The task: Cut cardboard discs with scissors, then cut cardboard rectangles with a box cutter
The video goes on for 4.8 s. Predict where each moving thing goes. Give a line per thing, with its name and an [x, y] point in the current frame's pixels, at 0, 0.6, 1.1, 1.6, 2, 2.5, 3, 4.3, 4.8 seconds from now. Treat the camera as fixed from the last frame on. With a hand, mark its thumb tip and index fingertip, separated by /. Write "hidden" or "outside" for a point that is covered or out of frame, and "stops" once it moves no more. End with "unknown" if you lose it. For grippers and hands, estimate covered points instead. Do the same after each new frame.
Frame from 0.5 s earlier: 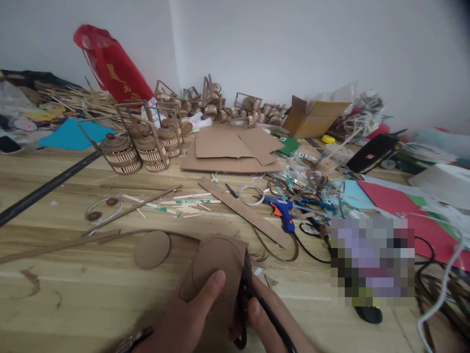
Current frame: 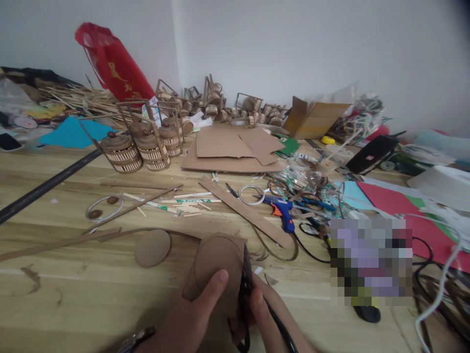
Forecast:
brown cardboard piece with traced circle: [217, 273] [222, 274] [218, 285] [217, 285] [218, 286] stops
black-handled scissors: [248, 290] [252, 281] [248, 287] [248, 288] [248, 290] [247, 291] [247, 291] hidden [249, 290]
left hand: [219, 271]/[224, 285] [217, 252]/[230, 241] [233, 269]/[234, 270] [230, 266]/[231, 265] [230, 266]/[227, 263] stops
right hand: [248, 287]/[221, 275] [251, 273]/[233, 292] [251, 291]/[223, 285] [250, 288]/[223, 286] [247, 288]/[220, 284] [249, 286]/[217, 290] [245, 285]/[225, 291] unknown

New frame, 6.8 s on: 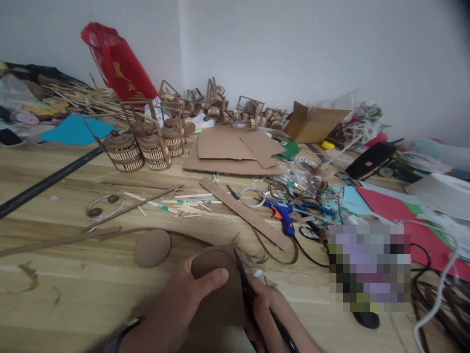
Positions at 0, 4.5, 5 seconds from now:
right hand: [253, 291]/[225, 307] [243, 286]/[246, 315] unknown

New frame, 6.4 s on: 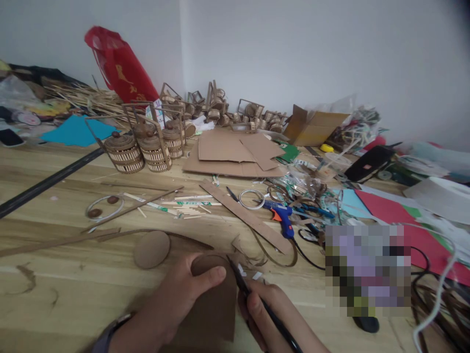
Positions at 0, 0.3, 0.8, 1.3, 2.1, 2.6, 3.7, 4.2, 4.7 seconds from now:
left hand: [226, 267]/[222, 260] [227, 268]/[223, 263] [224, 269]/[219, 261] [230, 276]/[228, 267] [230, 276]/[230, 265] [230, 276]/[230, 270] [231, 279]/[234, 268] [230, 285]/[233, 269] [229, 286]/[228, 267]
right hand: [243, 289]/[246, 318] [241, 290]/[248, 321] [239, 289]/[254, 323] [251, 294]/[242, 320] [245, 288]/[253, 325] [254, 296]/[250, 325] unknown

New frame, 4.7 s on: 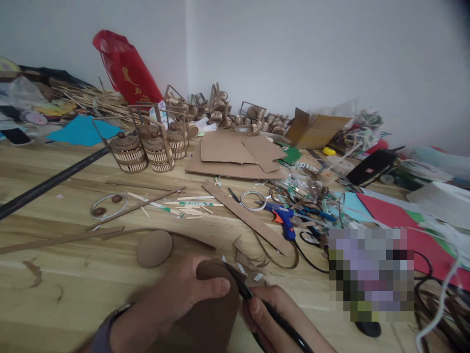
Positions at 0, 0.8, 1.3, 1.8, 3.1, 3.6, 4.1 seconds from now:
brown cardboard piece with traced circle: [215, 304] [216, 306] [216, 308] [231, 263] [217, 264] [218, 267] [199, 250]
black-handled scissors: [248, 296] [249, 297] [249, 297] [268, 281] [252, 287] [253, 287] [253, 294]
left hand: [231, 286]/[230, 268] [234, 288]/[232, 272] [232, 291]/[229, 274] [217, 247]/[231, 259] [225, 258]/[228, 258] [223, 259]/[227, 254] [205, 246]/[201, 236]
right hand: [246, 293]/[258, 334] [247, 298]/[254, 326] [246, 301]/[259, 328] [265, 273]/[253, 301] [268, 294]/[236, 305] [265, 294]/[236, 303] [236, 305]/[244, 320]

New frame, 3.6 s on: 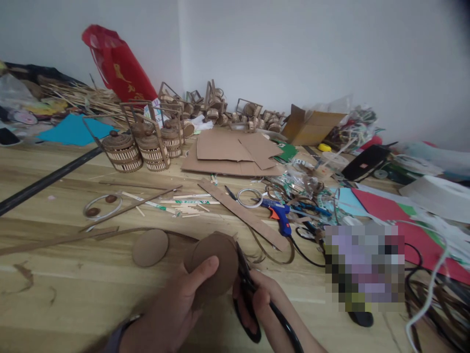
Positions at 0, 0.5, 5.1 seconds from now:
brown cardboard piece with traced circle: [214, 264] [195, 247] [214, 267]
left hand: [219, 256]/[223, 251] [201, 243]/[197, 234] [219, 266]/[221, 266]
right hand: [259, 289]/[232, 299] [231, 301]/[240, 316] [247, 280]/[230, 308]

